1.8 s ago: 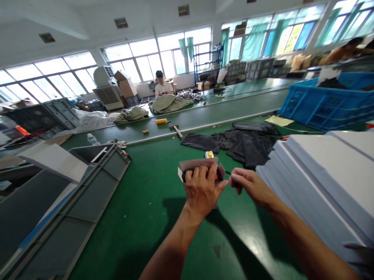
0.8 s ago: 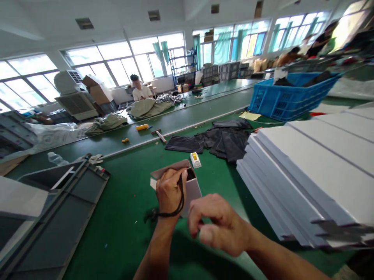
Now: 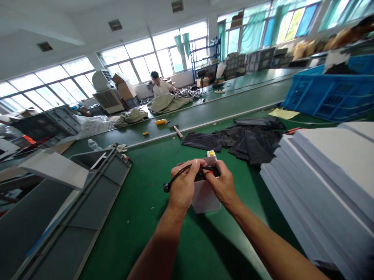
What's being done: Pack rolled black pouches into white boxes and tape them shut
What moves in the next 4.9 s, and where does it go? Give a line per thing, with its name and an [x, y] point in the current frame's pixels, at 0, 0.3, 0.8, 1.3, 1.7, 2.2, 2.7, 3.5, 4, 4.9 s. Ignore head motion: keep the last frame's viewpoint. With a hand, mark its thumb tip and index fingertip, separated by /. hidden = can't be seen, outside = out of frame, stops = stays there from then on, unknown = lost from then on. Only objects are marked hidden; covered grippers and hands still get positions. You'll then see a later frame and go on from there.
rolled black pouch with drawstring: [203, 173] [196, 177] [194, 177] [192, 176] [195, 176] [200, 174] [198, 174] stops
left hand: [198, 159]/[203, 163] [185, 152]/[189, 165] [182, 154]/[188, 165] [150, 171]/[152, 174] [180, 173]/[182, 169] [196, 141]/[199, 139] [193, 162]/[194, 157] [186, 173]/[182, 169] [185, 175]/[183, 172] [181, 172]/[182, 174]

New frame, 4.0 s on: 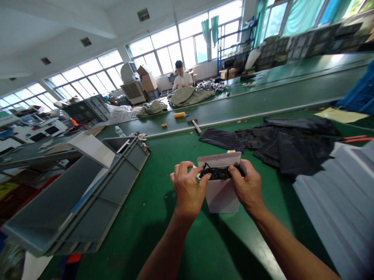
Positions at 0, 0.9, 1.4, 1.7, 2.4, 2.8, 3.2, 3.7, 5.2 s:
white cardboard box: [221, 189] [222, 190] [223, 190] [223, 190] [223, 194] [221, 199] [223, 196] [224, 193] [218, 186]
rolled black pouch with drawstring: [217, 173] [218, 174] [220, 173] [221, 172] [218, 173] [230, 171] [230, 172] [230, 172] [213, 163]
left hand: [206, 174]/[204, 170] [202, 170]/[202, 172] [201, 170]/[203, 173] [203, 169]/[202, 173] [205, 177]/[204, 162] [230, 175]/[226, 174] [229, 172]/[228, 173] [225, 167]/[224, 170] [190, 167]/[189, 161]

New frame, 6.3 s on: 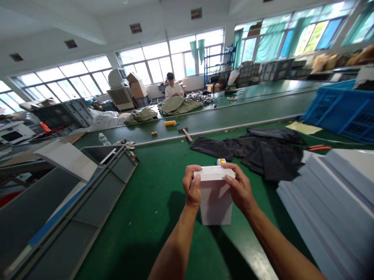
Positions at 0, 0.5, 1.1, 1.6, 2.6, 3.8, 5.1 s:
white cardboard box: [215, 197] [215, 196] [215, 193] [214, 192] [214, 193] [215, 190] [210, 181]
left hand: [194, 174]/[201, 171] [201, 173]/[200, 164] [208, 172]/[210, 166] [208, 173]/[211, 167] [209, 173]/[215, 165] [214, 180]/[215, 170] [209, 176]/[203, 172]
right hand: [227, 176]/[223, 167] [225, 173]/[224, 168] [224, 168]/[222, 163] [227, 170]/[223, 164] [224, 171]/[223, 164] [226, 174]/[224, 171] [219, 175]/[213, 167]

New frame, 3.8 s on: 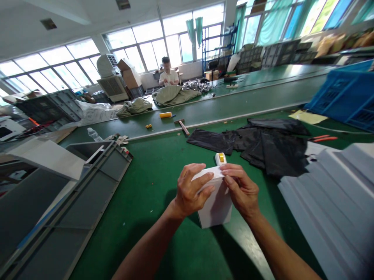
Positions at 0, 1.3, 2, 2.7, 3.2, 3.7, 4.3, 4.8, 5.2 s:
white cardboard box: [213, 199] [207, 188] [206, 182] [188, 184] [188, 185] [187, 185] [186, 184] [186, 181] [184, 185]
left hand: [212, 187]/[213, 176] [206, 181]/[199, 177] [202, 182]/[201, 183] [176, 182]/[175, 185] [177, 184]/[175, 187] [177, 184]/[174, 187] [176, 182]/[173, 184] [176, 180]/[173, 182] [178, 183]/[174, 185]
right hand: [226, 178]/[224, 176] [217, 179]/[210, 170] [217, 181]/[210, 176] [208, 188]/[200, 174] [225, 159]/[224, 164] [223, 158]/[223, 160] [225, 166]/[224, 169] [221, 169]/[222, 172] [212, 173]/[215, 180]

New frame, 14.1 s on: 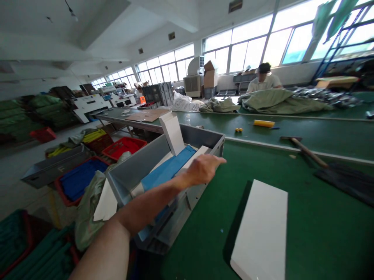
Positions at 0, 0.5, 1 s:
left hand: [210, 169]/[218, 163] [190, 173]/[182, 171] [190, 170]/[184, 166]

